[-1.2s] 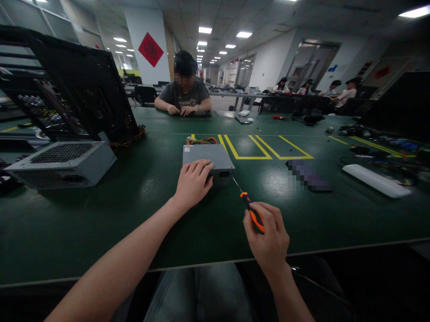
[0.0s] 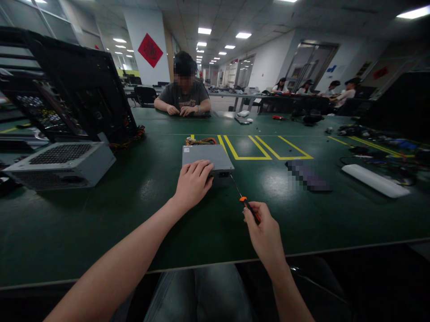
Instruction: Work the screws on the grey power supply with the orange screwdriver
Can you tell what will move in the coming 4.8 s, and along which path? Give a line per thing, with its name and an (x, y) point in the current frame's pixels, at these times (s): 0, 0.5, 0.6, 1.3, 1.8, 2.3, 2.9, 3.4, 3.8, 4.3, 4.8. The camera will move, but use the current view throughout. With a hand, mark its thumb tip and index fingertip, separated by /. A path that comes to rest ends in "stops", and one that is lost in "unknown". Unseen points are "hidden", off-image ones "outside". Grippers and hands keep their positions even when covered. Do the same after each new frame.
left hand: (198, 182)/(202, 171) (198, 182)/(202, 171) (198, 182)/(201, 170) (207, 190)/(214, 181) (209, 193)/(216, 182) stops
right hand: (235, 214)/(235, 212) (236, 218)/(237, 211) (239, 218)/(236, 209) (235, 219)/(235, 210) (235, 219)/(236, 209) (239, 221)/(238, 207) (239, 221)/(237, 208) (238, 220)/(237, 206) (238, 219)/(239, 206) (236, 221)/(239, 210) (235, 221)/(244, 209)

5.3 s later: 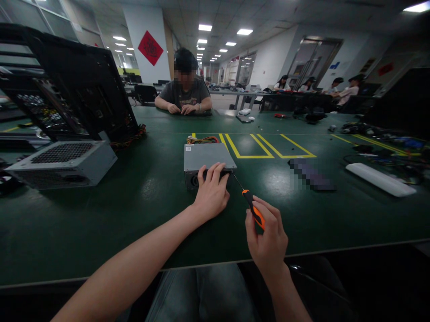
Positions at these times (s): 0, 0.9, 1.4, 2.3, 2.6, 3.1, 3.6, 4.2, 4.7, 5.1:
orange and black screwdriver: (250, 200) (248, 201) (250, 201) (253, 202) (253, 202) (252, 201) (252, 202) (250, 204) (237, 201) (229, 202)
grey power supply with plain top and white label: (209, 161) (208, 161) (208, 162) (210, 162) (210, 162) (210, 162) (210, 161) (204, 164) (198, 162) (195, 160)
left hand: (213, 195)/(218, 180) (211, 193)/(217, 180) (207, 187)/(214, 179) (208, 184)/(214, 179) (209, 184)/(214, 179) (210, 181)/(213, 181) (211, 182)/(213, 181) (204, 184)/(207, 182) (199, 183)/(201, 182) (196, 182)/(197, 181)
right hand: (237, 221)/(240, 209) (235, 221)/(235, 210) (239, 221)/(241, 209) (241, 219)/(244, 209) (241, 219)/(242, 209) (241, 219)/(241, 210) (240, 219)/(242, 211) (239, 220)/(240, 213) (225, 220)/(224, 208) (216, 224)/(216, 212)

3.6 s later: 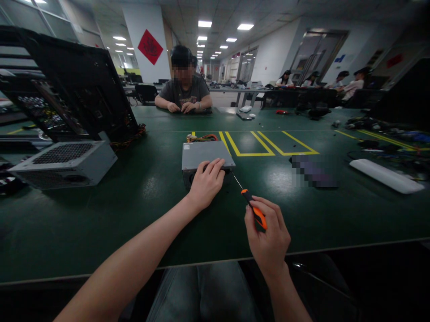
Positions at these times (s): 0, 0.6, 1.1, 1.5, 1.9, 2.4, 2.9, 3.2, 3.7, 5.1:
orange and black screwdriver: (249, 199) (247, 201) (233, 199) (226, 200) (227, 198) (224, 196) stops
grey power supply with plain top and white label: (208, 159) (201, 162) (195, 160) (192, 159) stops
left hand: (209, 180)/(211, 179) (201, 182)/(205, 180) (197, 181)/(199, 180) (194, 180)/(195, 179) stops
right hand: (237, 217)/(239, 209) (236, 218)/(237, 211) (222, 217)/(220, 206) (213, 222)/(212, 210) (213, 221)/(210, 211) (212, 220)/(207, 209) (214, 220)/(210, 209) (215, 219)/(210, 208) (214, 219)/(210, 206) (214, 222)/(206, 211)

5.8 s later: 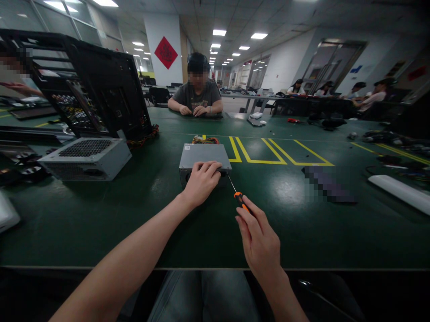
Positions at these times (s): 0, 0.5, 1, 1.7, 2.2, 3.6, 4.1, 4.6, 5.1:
right hand: (228, 227)/(223, 216) (229, 226)/(227, 215) (229, 226)/(226, 215) (227, 226)/(224, 213) (226, 230)/(221, 218) (223, 230)/(216, 222) (226, 227)/(223, 216) (228, 228)/(224, 216) (229, 225)/(227, 214)

